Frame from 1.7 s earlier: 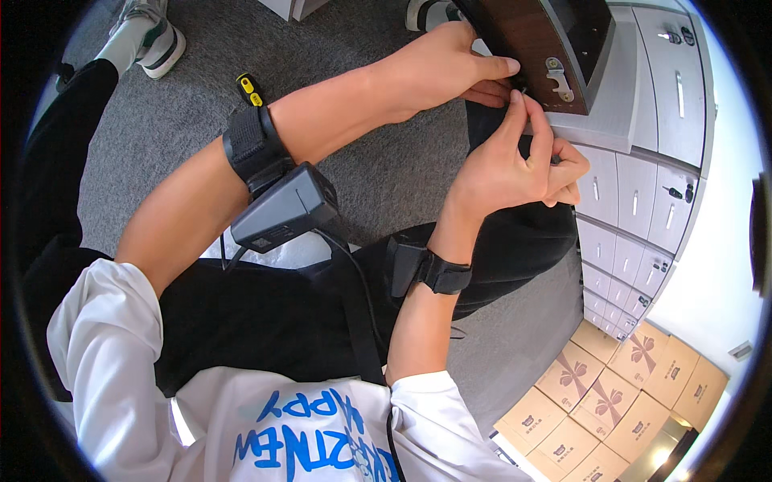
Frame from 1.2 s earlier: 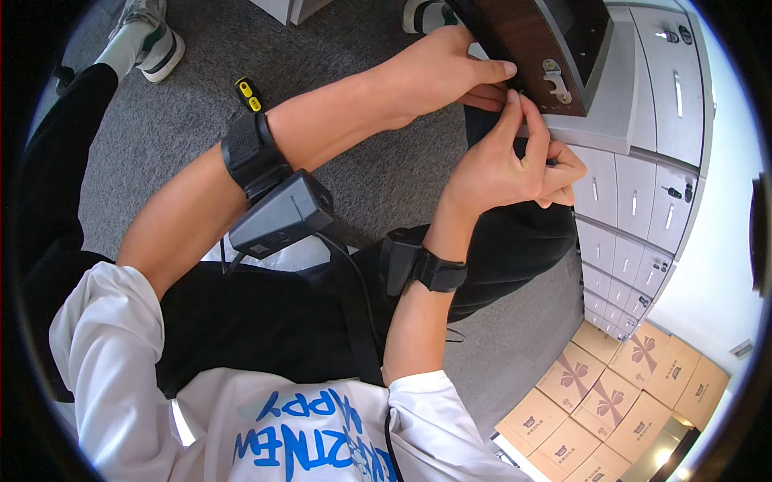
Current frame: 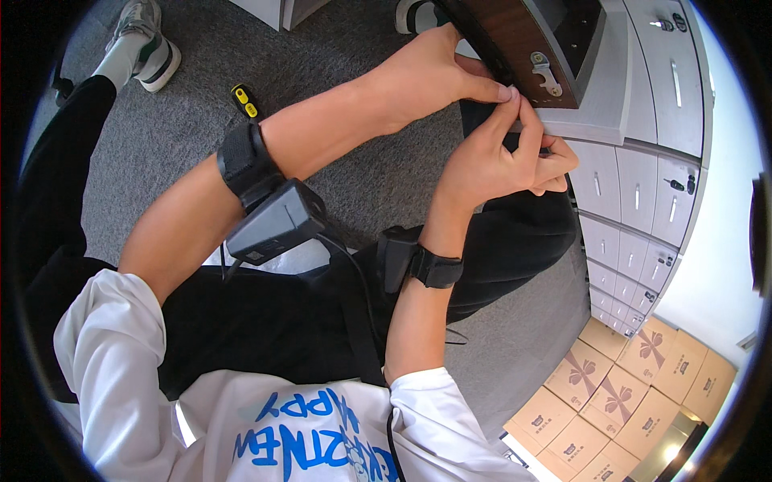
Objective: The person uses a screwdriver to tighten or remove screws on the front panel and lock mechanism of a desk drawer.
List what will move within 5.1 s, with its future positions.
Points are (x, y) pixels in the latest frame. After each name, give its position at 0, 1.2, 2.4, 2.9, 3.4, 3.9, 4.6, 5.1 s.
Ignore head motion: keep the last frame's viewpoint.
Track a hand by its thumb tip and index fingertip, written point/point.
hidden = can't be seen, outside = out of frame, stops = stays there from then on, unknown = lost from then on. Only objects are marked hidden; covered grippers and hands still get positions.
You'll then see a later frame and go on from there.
brown drawer with white front: (549, 51) (549, 51) (550, 35) (550, 34) (551, 39) (553, 42) (553, 46) (555, 49)
left hand: (506, 93)/(497, 54) (506, 89)/(482, 48) (513, 97)/(489, 55) (518, 100)/(503, 113) (514, 97)/(501, 104) (512, 96)/(493, 84) stops
right hand: (506, 94)/(514, 101) (583, 134)/(609, 87) (570, 87)/(576, 76) (571, 88)/(578, 74) (568, 89)/(576, 74) stops

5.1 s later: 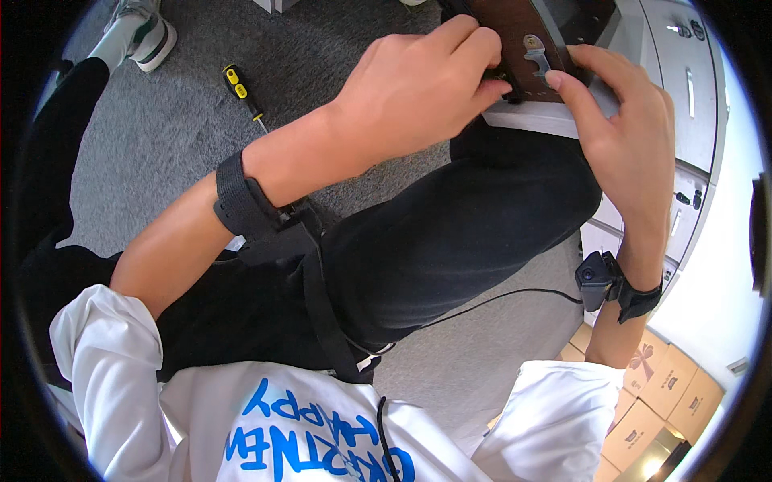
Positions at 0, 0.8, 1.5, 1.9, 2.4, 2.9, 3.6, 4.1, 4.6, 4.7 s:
black and yellow screwdriver: (249, 100) (249, 100) (249, 100) (249, 100) (253, 107) (271, 136) (386, 200) (374, 197) (371, 186) (364, 186)
brown drawer with white front: (555, 36) (550, 36) (548, 25) (551, 28) (549, 20) (554, 19) (566, 38) (561, 42) (566, 40) (566, 38)
left hand: (491, 83)/(482, 68) (487, 89)/(481, 70) (490, 95)/(504, 72) (442, 75)/(442, 64) (232, 95)/(256, 76) (244, 151)/(243, 124) (365, 254)/(338, 217) (329, 191)/(370, 236) (343, 189)/(329, 182) (312, 145)/(345, 188)
right hand: (563, 80)/(576, 58) (560, 77)/(570, 55) (568, 80)/(579, 59) (567, 78)/(576, 61) (575, 72)/(583, 52) (580, 78)/(590, 59) (568, 75)/(580, 52) stops

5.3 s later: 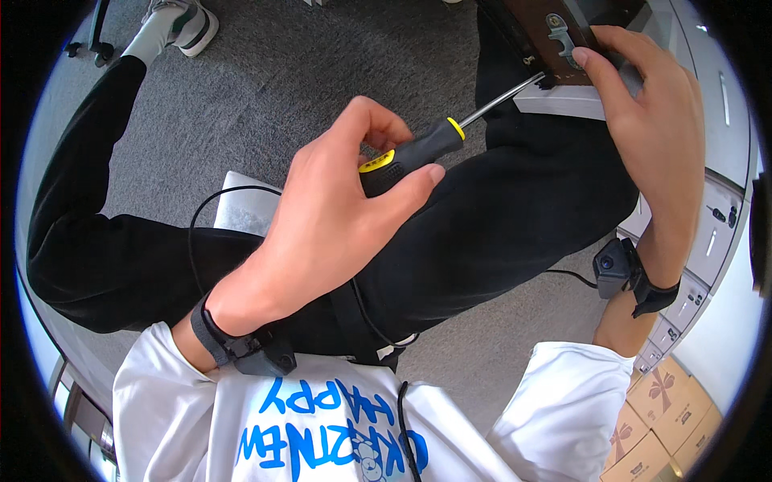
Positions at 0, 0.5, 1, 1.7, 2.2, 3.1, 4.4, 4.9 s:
black and yellow screwdriver: (428, 146) (405, 146) (416, 151) (415, 155) (412, 166) (420, 133) (424, 128) (406, 156)
left hand: (413, 173)/(391, 154) (387, 167)/(384, 166) (397, 169)/(395, 167) (403, 142)/(410, 175) (385, 133)/(434, 180) (414, 163)/(420, 162) (404, 146)/(421, 132) (372, 140)/(437, 161)
right hand: (588, 57)/(600, 41) (589, 63)/(600, 43) (590, 63)/(600, 42) (586, 57)/(598, 36) (588, 60)/(599, 40) (584, 55)/(600, 38) (591, 68)/(601, 41) (581, 73)/(600, 41)

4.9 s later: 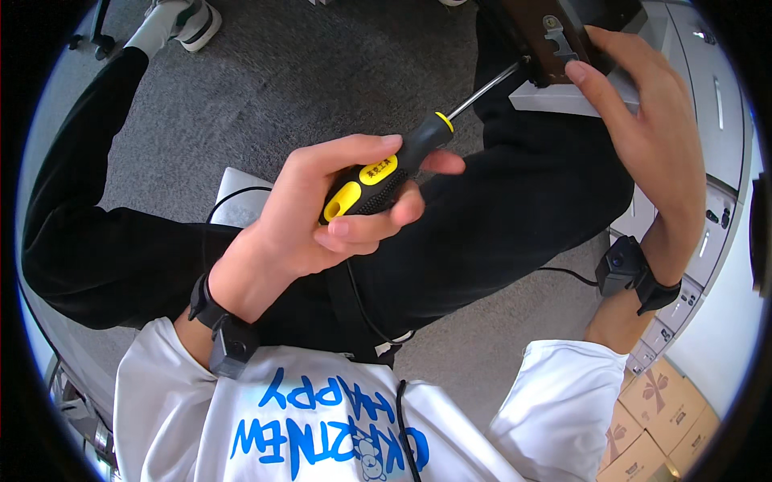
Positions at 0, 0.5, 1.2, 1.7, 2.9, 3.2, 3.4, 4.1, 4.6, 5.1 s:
black and yellow screwdriver: (416, 146) (412, 138) (412, 138) (424, 153) (421, 164) (430, 158) (432, 156) (466, 134) (442, 162) (443, 128)
left hand: (381, 131)/(442, 155) (382, 151)/(407, 135) (360, 123)/(420, 117) (390, 137)/(453, 176) (393, 148)/(443, 184) (404, 147)/(450, 178) (408, 142)/(451, 177) (448, 175)/(438, 132) (411, 149)/(459, 188) (436, 151)/(428, 120)
right hand: (580, 75)/(599, 46) (579, 69)/(594, 41) (581, 63)/(590, 39) (583, 60)/(590, 38) (587, 62)/(590, 43) (592, 62)/(592, 43) (592, 62)/(593, 41) (599, 57)/(601, 45) (606, 57)/(602, 45) (603, 65)/(604, 52)

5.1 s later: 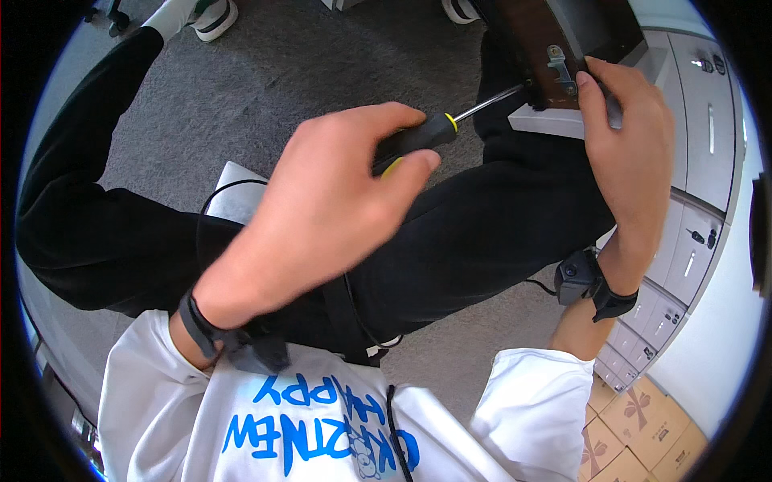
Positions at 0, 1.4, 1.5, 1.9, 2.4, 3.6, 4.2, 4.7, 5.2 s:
black and yellow screwdriver: (428, 135) (443, 141) (446, 143) (430, 135) (401, 138) (428, 129) (425, 135) (377, 110) hidden
brown drawer with white front: (573, 36) (562, 23) (563, 22) (558, 17) (561, 18) (558, 8) outside outside outside
left hand: (420, 156)/(415, 126) (438, 174)/(408, 166) (439, 176)/(410, 168) (433, 158)/(404, 155) (400, 116)/(405, 166) (425, 126)/(407, 177) (425, 135)/(401, 180) (377, 129)/(351, 146) unknown
right hand: (587, 80)/(590, 68) (574, 70)/(584, 58) (575, 72)/(585, 60) (569, 76)/(579, 61) (571, 71)/(580, 60) (583, 83)/(583, 62) (579, 80)/(581, 60) (563, 86)/(576, 54) (601, 117)/(610, 82)

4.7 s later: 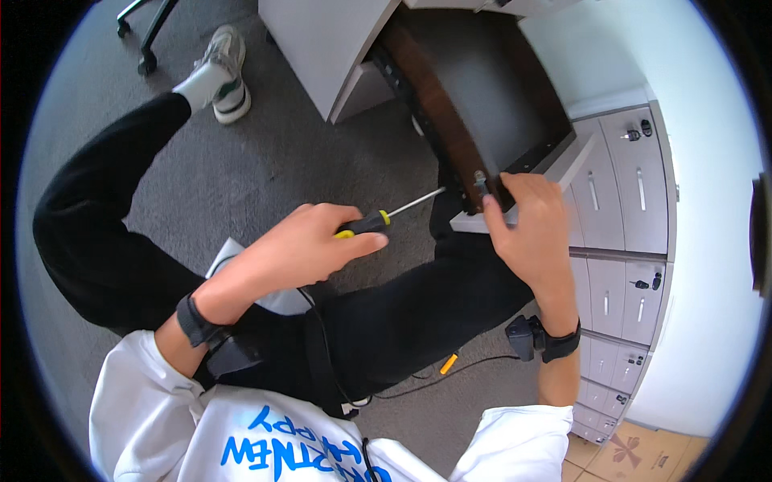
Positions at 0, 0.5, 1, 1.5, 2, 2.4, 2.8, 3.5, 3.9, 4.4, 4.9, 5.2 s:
black and yellow screwdriver: (372, 223) outside outside outside (182, 5) hidden hidden hidden hidden hidden (186, 35) (179, 66)
white drawer cabinet: (344, 48) (344, 48) outside outside outside outside outside outside outside outside outside outside
brown drawer with white front: (489, 108) (486, 110) (490, 113) (438, 150) (363, 158) (380, 170) (369, 167) (288, 117) (297, 76) (296, 74) (260, 60) (260, 60)
left hand: (372, 237)/(351, 246) outside outside outside outside unknown
right hand: (497, 203)/(508, 178) (531, 217)/(537, 190) (525, 223)/(538, 204) (409, 313)/(435, 293) (270, 347)/(244, 300) (676, 94)/(670, 83) (630, 21)/(610, 24) (642, 36)/(617, 22) (639, 36)/(623, 30) (648, 44)/(628, 29) (636, 111)/(636, 48) (314, 270)/(244, 164)

